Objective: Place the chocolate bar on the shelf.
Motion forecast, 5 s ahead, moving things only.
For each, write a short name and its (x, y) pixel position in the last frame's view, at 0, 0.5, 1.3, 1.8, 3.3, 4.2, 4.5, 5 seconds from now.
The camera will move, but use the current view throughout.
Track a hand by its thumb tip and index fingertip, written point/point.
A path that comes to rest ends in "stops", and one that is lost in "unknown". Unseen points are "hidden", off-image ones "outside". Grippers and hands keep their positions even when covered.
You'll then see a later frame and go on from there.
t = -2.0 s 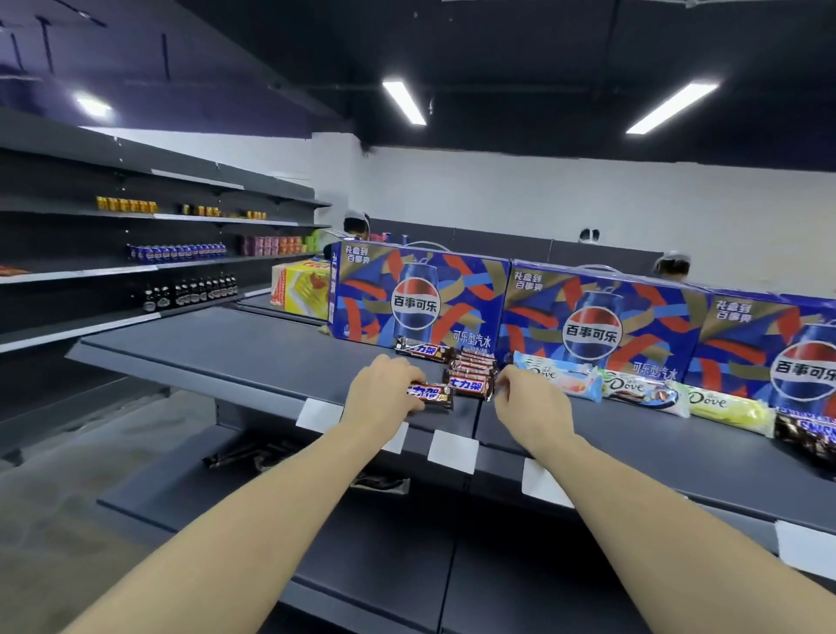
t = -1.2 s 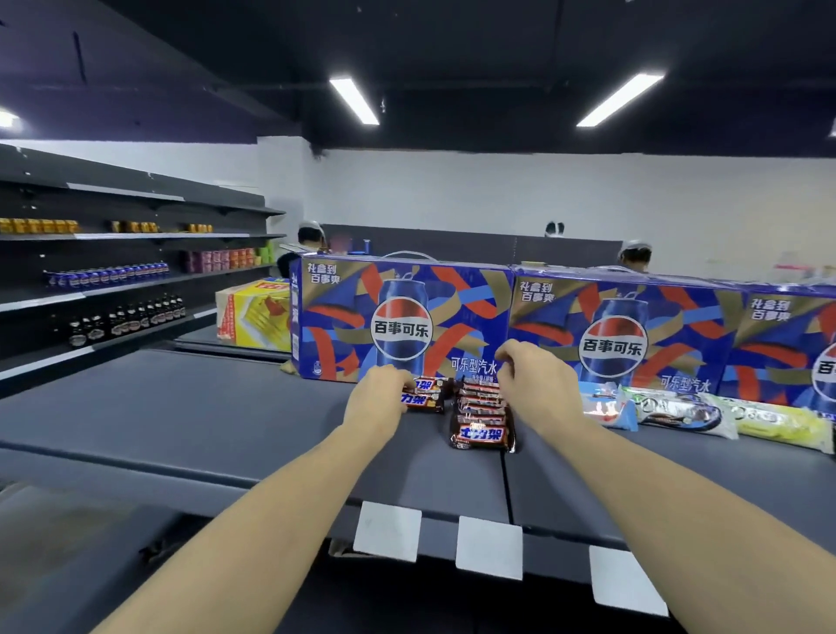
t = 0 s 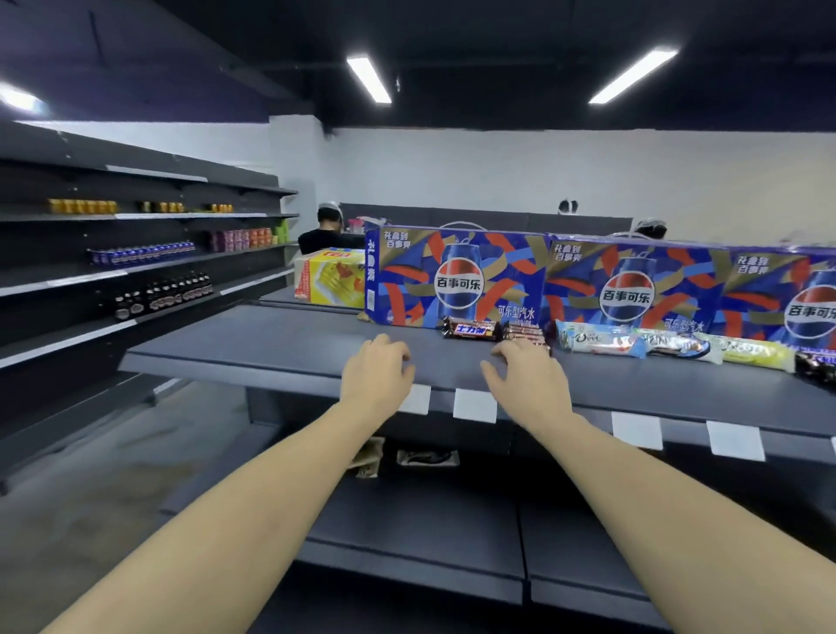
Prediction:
yellow Dove bar: hidden hidden (335, 453) (335, 453) (339, 473) (334, 470) (333, 470) (323, 469)
yellow Dove bar: hidden hidden (360, 470) (360, 470) (387, 485) (382, 487) (375, 487) (365, 485)
left hand: (408, 358)/(407, 354) (369, 491)/(368, 482) (317, 503)/(322, 491) (337, 492)/(342, 459) (319, 507)/(336, 471) (333, 498)/(327, 478) (335, 497)/(329, 485) (328, 495)/(315, 493)
right hand: (486, 358)/(494, 351) (423, 481)/(432, 458) (375, 497)/(387, 475) (353, 491)/(364, 466) (397, 504)/(405, 488) (395, 495)/(394, 474) (380, 499)/(385, 477) (367, 501)/(382, 493)

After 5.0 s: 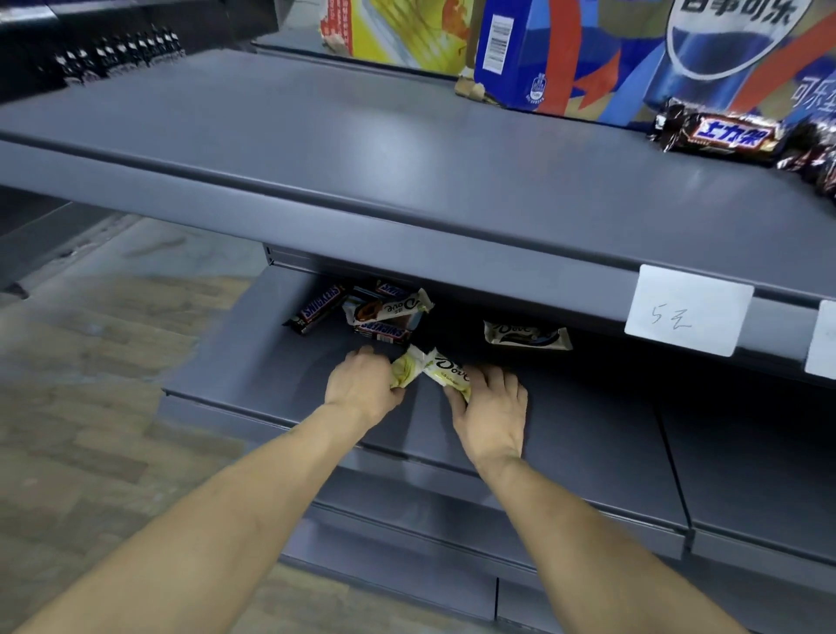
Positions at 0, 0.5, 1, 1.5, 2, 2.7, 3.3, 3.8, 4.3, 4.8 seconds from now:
yellow Dove bar: (405, 367) (391, 391) (412, 448) hidden hidden hidden hidden hidden outside outside
yellow Dove bar: (451, 373) (460, 384) (501, 432) outside hidden hidden outside outside outside outside
left hand: (401, 384)/(380, 376) (372, 389)/(372, 359) (402, 394)/(400, 367) outside/(742, 559) unknown
right hand: (452, 391)/(470, 380) (455, 401)/(478, 366) (502, 461)/(526, 400) outside unknown

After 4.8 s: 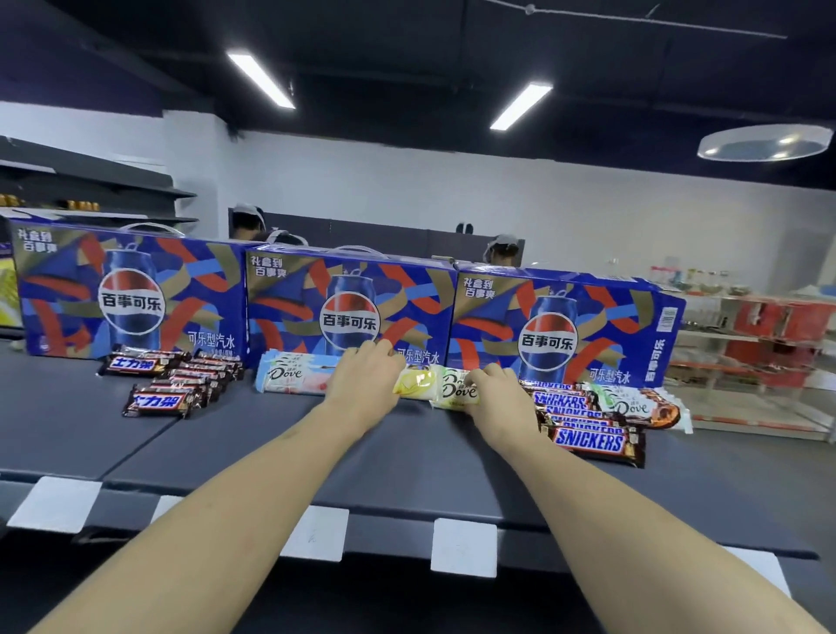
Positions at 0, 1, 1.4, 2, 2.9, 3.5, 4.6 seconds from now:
yellow Dove bar: (410, 383) (488, 394) (496, 393) (487, 396) hidden hidden hidden
left hand: (392, 384)/(396, 365) (463, 406)/(463, 391) (459, 389)/(473, 372) (283, 413)/(281, 402) outside outside outside
right hand: (468, 398)/(468, 377) (538, 364)/(521, 350) (539, 361)/(523, 352) (368, 391)/(364, 387) outside outside outside

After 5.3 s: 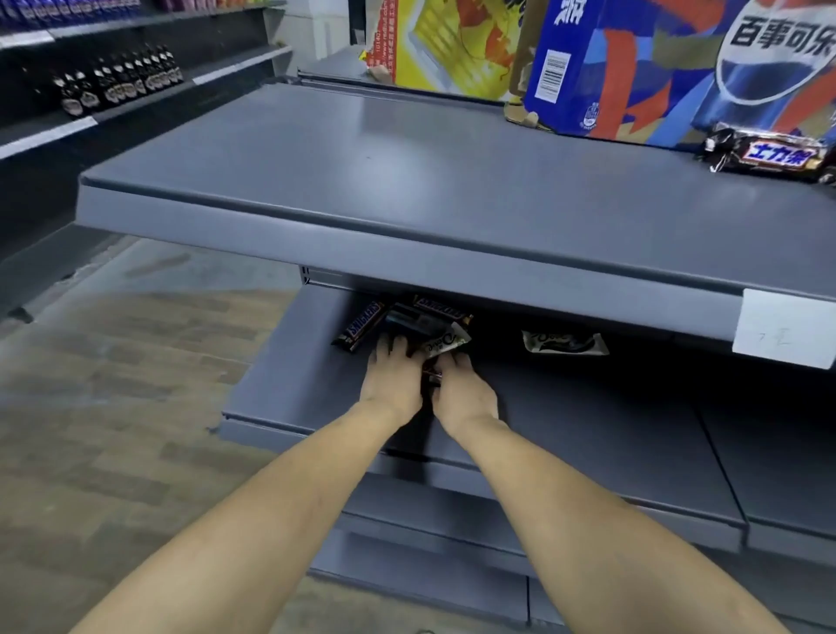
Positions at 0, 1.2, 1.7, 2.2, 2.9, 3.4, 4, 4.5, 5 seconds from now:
white and orange Dove bar: (441, 344) (477, 396) (464, 405) (465, 405) (462, 403) (445, 413) (504, 445) (637, 489) outside
brown Snickers bar: (432, 376) (535, 423) (535, 407) (537, 414) (516, 419) (515, 423) (587, 457) (807, 563) outside
left hand: (411, 384)/(418, 351) (464, 414)/(460, 383) (450, 413)/(450, 387) (450, 413)/(451, 385) (446, 411)/(448, 384) (419, 419)/(434, 379) (481, 445)/(501, 405) (618, 506)/(638, 460) outside
right hand: (439, 388)/(439, 360) (546, 431)/(544, 413) (548, 405)/(547, 420) (538, 419)/(549, 416) (531, 429)/(523, 390) (533, 433)/(525, 405) (585, 467)/(593, 435) (784, 553)/(781, 506) outside

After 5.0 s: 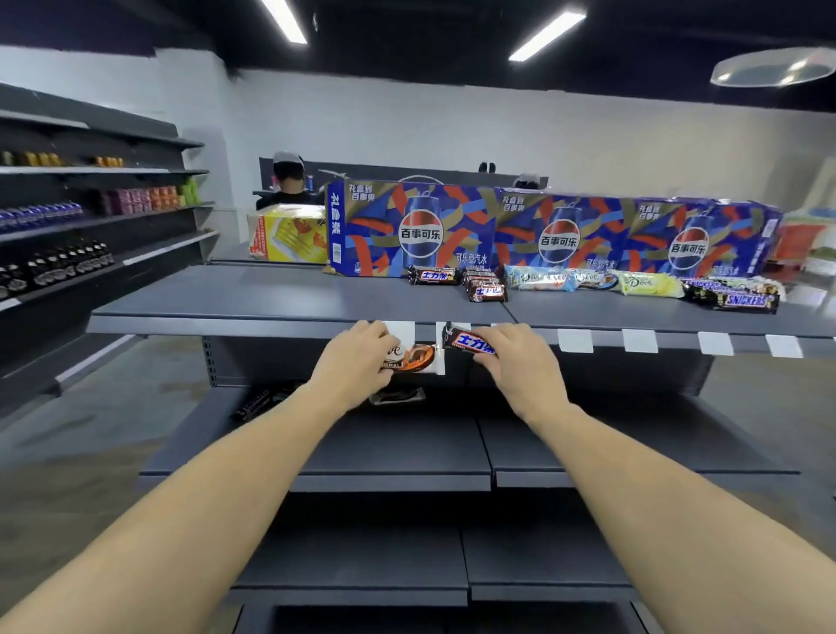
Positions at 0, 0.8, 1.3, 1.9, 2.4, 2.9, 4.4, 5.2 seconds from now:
white and orange Dove bar: (411, 357) (401, 281) (410, 257) (410, 256) (424, 249) (513, 266) outside (781, 289)
brown Snickers bar: (472, 342) (455, 308) (433, 291) (429, 281) stops
left hand: (392, 363)/(397, 340) (383, 288)/(384, 263) (389, 261)/(392, 246) (396, 260)/(399, 240) (408, 255)/(411, 235) (496, 271)/(502, 251) outside (768, 285)/(769, 276)
right hand: (477, 355)/(480, 329) (458, 312)/(458, 291) (434, 292)/(432, 276) (439, 279)/(437, 271) (445, 268)/(452, 262) (544, 285)/(547, 282) outside (815, 306)/(803, 291)

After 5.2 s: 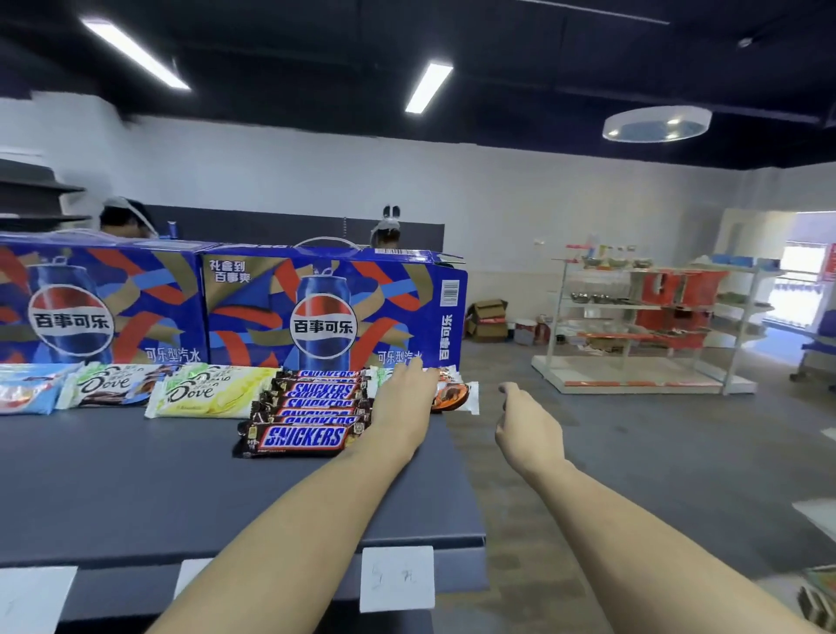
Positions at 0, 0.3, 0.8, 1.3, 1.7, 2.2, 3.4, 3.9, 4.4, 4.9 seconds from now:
left hand: (416, 391)/(428, 373) (416, 394)/(425, 368) (408, 400)/(413, 369) (373, 379)/(379, 363) (292, 397)/(278, 393) outside outside outside outside outside
right hand: (510, 420)/(503, 392) (488, 415)/(478, 398) (488, 415)/(472, 384) (468, 404)/(468, 378) (360, 391)/(375, 377) (79, 429)/(122, 390) outside outside outside outside

